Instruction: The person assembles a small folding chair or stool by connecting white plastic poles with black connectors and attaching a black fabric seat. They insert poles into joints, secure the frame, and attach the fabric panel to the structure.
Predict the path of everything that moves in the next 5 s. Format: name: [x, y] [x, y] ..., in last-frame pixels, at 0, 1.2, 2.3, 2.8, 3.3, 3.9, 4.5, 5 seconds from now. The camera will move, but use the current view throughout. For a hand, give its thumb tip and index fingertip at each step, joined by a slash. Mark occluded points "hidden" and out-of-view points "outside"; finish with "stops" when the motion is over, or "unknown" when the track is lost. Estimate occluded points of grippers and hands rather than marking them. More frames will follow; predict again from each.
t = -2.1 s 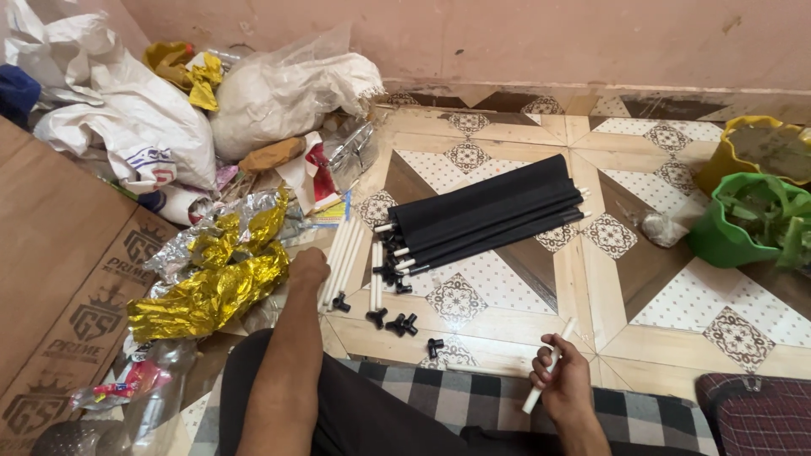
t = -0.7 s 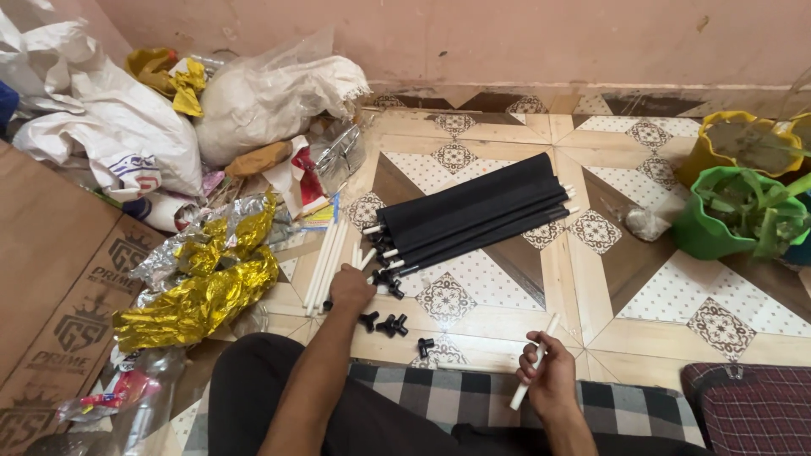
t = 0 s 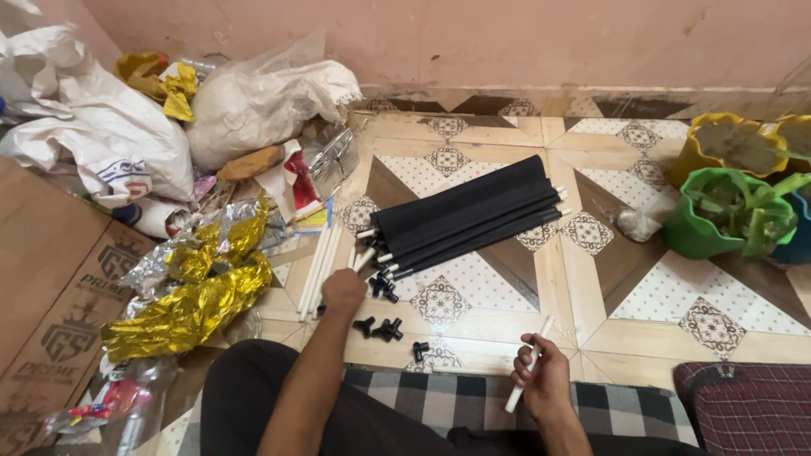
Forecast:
bundle of short white poles: [530, 364] [543, 352] [530, 347] [540, 351] [539, 351] [540, 346] [533, 361] [541, 354]
wide stack of black fabric panels with poles: [465, 215] [465, 215] [465, 215] [465, 207] [463, 191] [519, 183] [514, 282] [512, 294]
left hand: [361, 281]/[349, 283] [518, 354]/[515, 324] [454, 272]/[446, 248] [438, 240]/[439, 227] [445, 218]/[441, 201] [489, 234]/[480, 220] [526, 340]/[517, 317] [506, 284]/[501, 281]
right hand: [539, 335]/[526, 338] [553, 322]/[541, 341] [519, 319]/[520, 336] [529, 323]/[535, 338] [531, 321]/[537, 336] [530, 317]/[535, 332] [543, 310]/[537, 326] [524, 332]/[530, 341]

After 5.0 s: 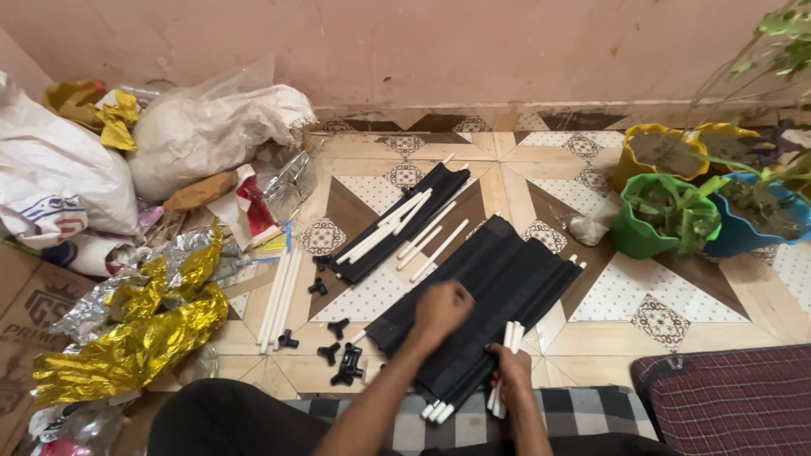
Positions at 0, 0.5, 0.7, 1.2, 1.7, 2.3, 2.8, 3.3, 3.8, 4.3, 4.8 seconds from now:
bundle of short white poles: [507, 366] [502, 372] [500, 372] [508, 353] [510, 366] [504, 369] [506, 369] [505, 368] [502, 368] [491, 357] [508, 357]
narrow folded black fabric panel with poles: [399, 224] [399, 224] [399, 224] [399, 224] [399, 224] [401, 248] stops
pair of short white poles: [418, 247] [425, 245] [424, 250] [503, 299] hidden hidden hidden hidden hidden hidden hidden
small bunch of short white poles: [369, 242] [369, 242] [369, 242] [369, 242] [369, 242] [379, 269] [373, 268] [374, 277] [380, 277] [452, 290] hidden
left hand: [468, 300]/[464, 298] [414, 265]/[416, 258] [416, 271]/[414, 261] [484, 327]/[481, 311] [390, 261]/[387, 245] [384, 308]/[384, 302] [363, 278]/[355, 276] [376, 297]/[362, 293] [374, 296]/[365, 298] [445, 314]/[442, 311] [507, 373]/[501, 339]
right hand: [490, 346]/[496, 354] [480, 346]/[490, 357] [480, 345]/[493, 357] [514, 319]/[503, 323] [506, 342]/[506, 337] [501, 343]/[500, 342] [501, 344]/[499, 344] [501, 344]/[499, 344] [498, 341]/[494, 341] [492, 323]/[482, 327] [510, 332]/[502, 334]

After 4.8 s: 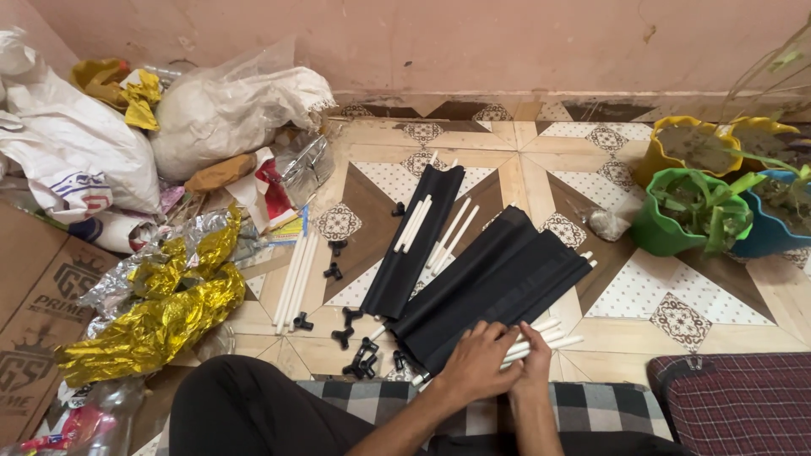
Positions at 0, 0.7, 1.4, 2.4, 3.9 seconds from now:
bundle of short white poles: [522, 348] [514, 329] [488, 328] [509, 337] [515, 327]
pair of short white poles: [413, 223] [413, 223] [413, 223] [421, 221] [517, 306]
left hand: [521, 365]/[516, 330] [490, 318]/[489, 289] [490, 311]/[493, 291] [417, 240]/[407, 236] [493, 345]/[492, 302]
right hand: [524, 324]/[516, 325] [499, 320]/[504, 316] [475, 325]/[475, 327] [488, 324]/[496, 324] [498, 315]/[503, 313]

